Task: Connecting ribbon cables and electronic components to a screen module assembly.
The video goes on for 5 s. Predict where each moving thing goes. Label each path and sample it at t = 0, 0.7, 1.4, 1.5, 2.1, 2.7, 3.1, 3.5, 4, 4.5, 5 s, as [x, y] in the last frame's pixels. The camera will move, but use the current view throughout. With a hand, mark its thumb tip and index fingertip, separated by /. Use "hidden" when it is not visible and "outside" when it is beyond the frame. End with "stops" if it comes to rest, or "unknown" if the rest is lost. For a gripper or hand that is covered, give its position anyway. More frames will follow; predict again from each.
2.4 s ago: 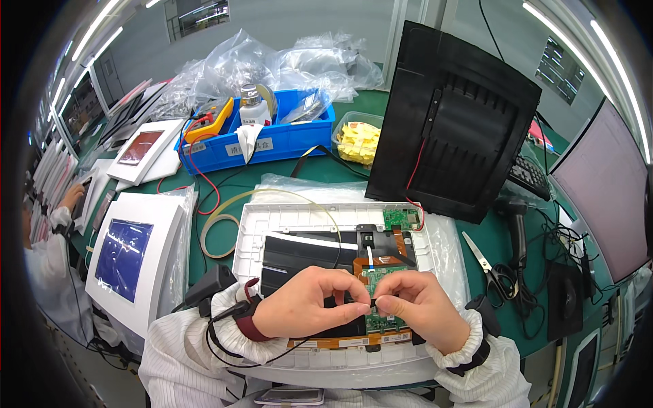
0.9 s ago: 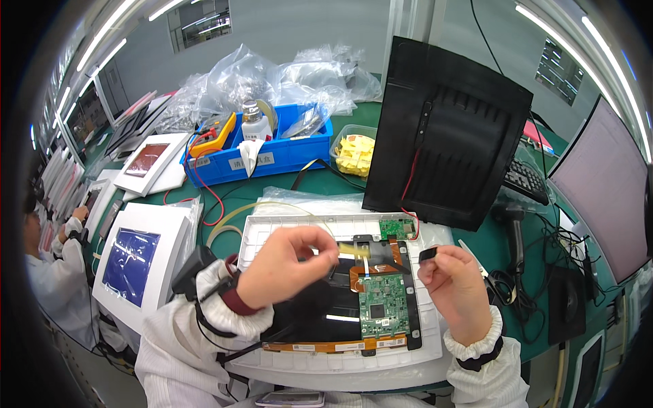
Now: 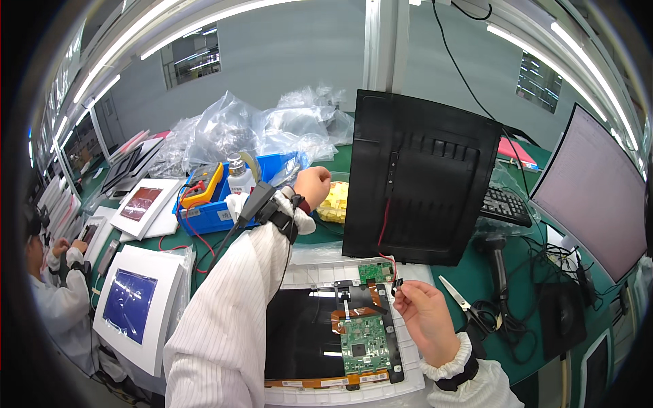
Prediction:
short black tape piece: [398, 284] [372, 294] [339, 299] [337, 301] [344, 306] [341, 304] [335, 300] [340, 309] stops
left hand: [327, 180]/[329, 176] [366, 298]/[365, 293] [332, 300]/[331, 294] [332, 301]/[331, 294] [339, 302]/[337, 298] [338, 300]/[334, 295] [328, 294]/[324, 289] [338, 304]/[335, 301] stops
right hand: [406, 286]/[401, 285] [385, 304]/[378, 294] [351, 311]/[361, 308] [348, 311]/[359, 308] [353, 311]/[357, 309] [350, 313]/[353, 309] stops

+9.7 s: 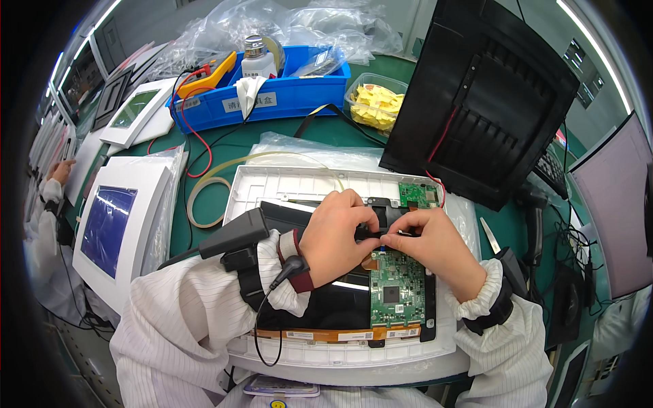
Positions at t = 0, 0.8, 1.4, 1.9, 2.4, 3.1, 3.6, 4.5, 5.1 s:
white ribbon cable with blue tip: [398, 235] [385, 240] stops
left hand: [375, 239]/[370, 228] [362, 227]/[360, 216] [344, 258]/[372, 242] [359, 240]/[365, 233] [368, 238]/[366, 230] [366, 233]/[366, 230] [368, 231]/[365, 230] [368, 233]/[369, 235] [366, 234]/[364, 236]
right hand: [386, 242]/[391, 239] [386, 225]/[388, 221] [376, 233]/[383, 228] [381, 232]/[385, 229] [385, 232]/[380, 223] [383, 230]/[377, 226] [388, 234]/[390, 232] [384, 231]/[381, 222] [390, 242]/[385, 242]

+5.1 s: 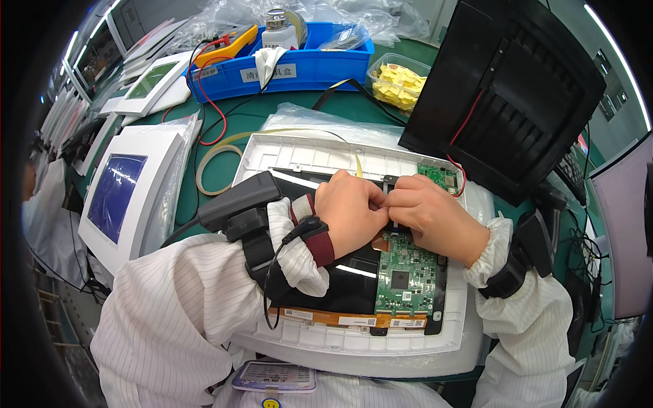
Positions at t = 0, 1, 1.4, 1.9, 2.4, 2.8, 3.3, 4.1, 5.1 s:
short black tape piece: hidden [418, 188] [427, 183] [423, 229] [412, 227] [411, 229] [416, 241] [407, 240] [391, 233]
left hand: [379, 213]/[377, 215] [368, 200]/[385, 197] [357, 220]/[388, 206] [408, 246]/[411, 226] [398, 235]/[399, 226] [398, 240]/[398, 231] [399, 251]/[403, 242] [396, 246]/[397, 239] [371, 240]/[379, 235]
right hand: [403, 223]/[398, 223] [424, 192]/[427, 190] [436, 182]/[428, 187] [452, 236]/[425, 228] [431, 250]/[411, 226] [424, 254]/[411, 228] [428, 244]/[428, 240] [413, 244]/[416, 236] [399, 234]/[407, 231]

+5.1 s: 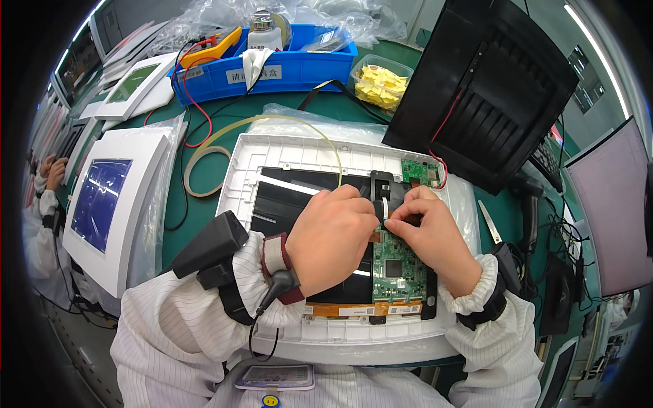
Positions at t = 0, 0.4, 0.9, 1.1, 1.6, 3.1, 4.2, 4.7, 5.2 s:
tape roll with loose strip: [207, 171] [207, 171] [207, 171] [207, 171] [207, 171] [198, 160] [207, 158] stops
left hand: [364, 233]/[370, 227] [361, 238]/[372, 233] [358, 235]/[371, 230] [357, 239]/[374, 232] [353, 244]/[373, 235] [309, 151]/[327, 141] [367, 248]/[368, 241] [366, 257]/[367, 253] [366, 266]/[363, 262]
right hand: [388, 227]/[395, 223] [389, 228]/[396, 224] [389, 228]/[395, 225] [388, 228]/[394, 225] [390, 223]/[403, 222] [399, 245]/[385, 231] [398, 246]/[392, 229] [393, 258]/[387, 245] [385, 268]/[383, 253]

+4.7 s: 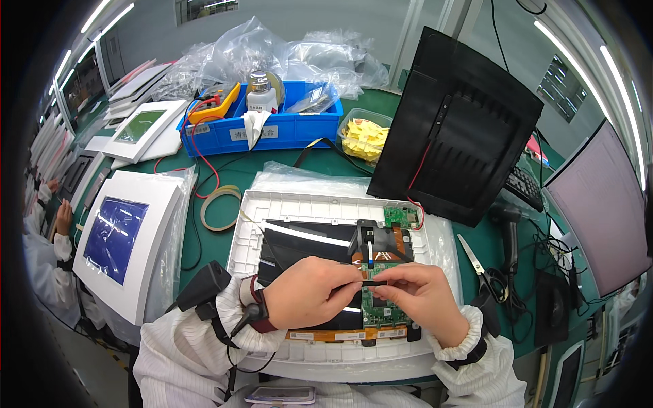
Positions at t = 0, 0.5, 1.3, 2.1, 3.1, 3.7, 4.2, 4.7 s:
short black tape piece: hidden hidden hidden [377, 303] [370, 298] [390, 279] [408, 256] [418, 243]
left hand: [355, 291]/[356, 287] [356, 298]/[353, 295] [351, 285]/[347, 292] [366, 309]/[368, 300] [362, 304]/[362, 298] [351, 288]/[355, 283] [351, 123]/[348, 122] [358, 129]/[357, 130]
right hand: [378, 291]/[373, 280] [372, 299]/[370, 287] [377, 305]/[372, 302] [382, 305]/[378, 299] [374, 306]/[375, 297] [399, 282]/[397, 279] [424, 253]/[418, 251] [424, 249]/[419, 245]

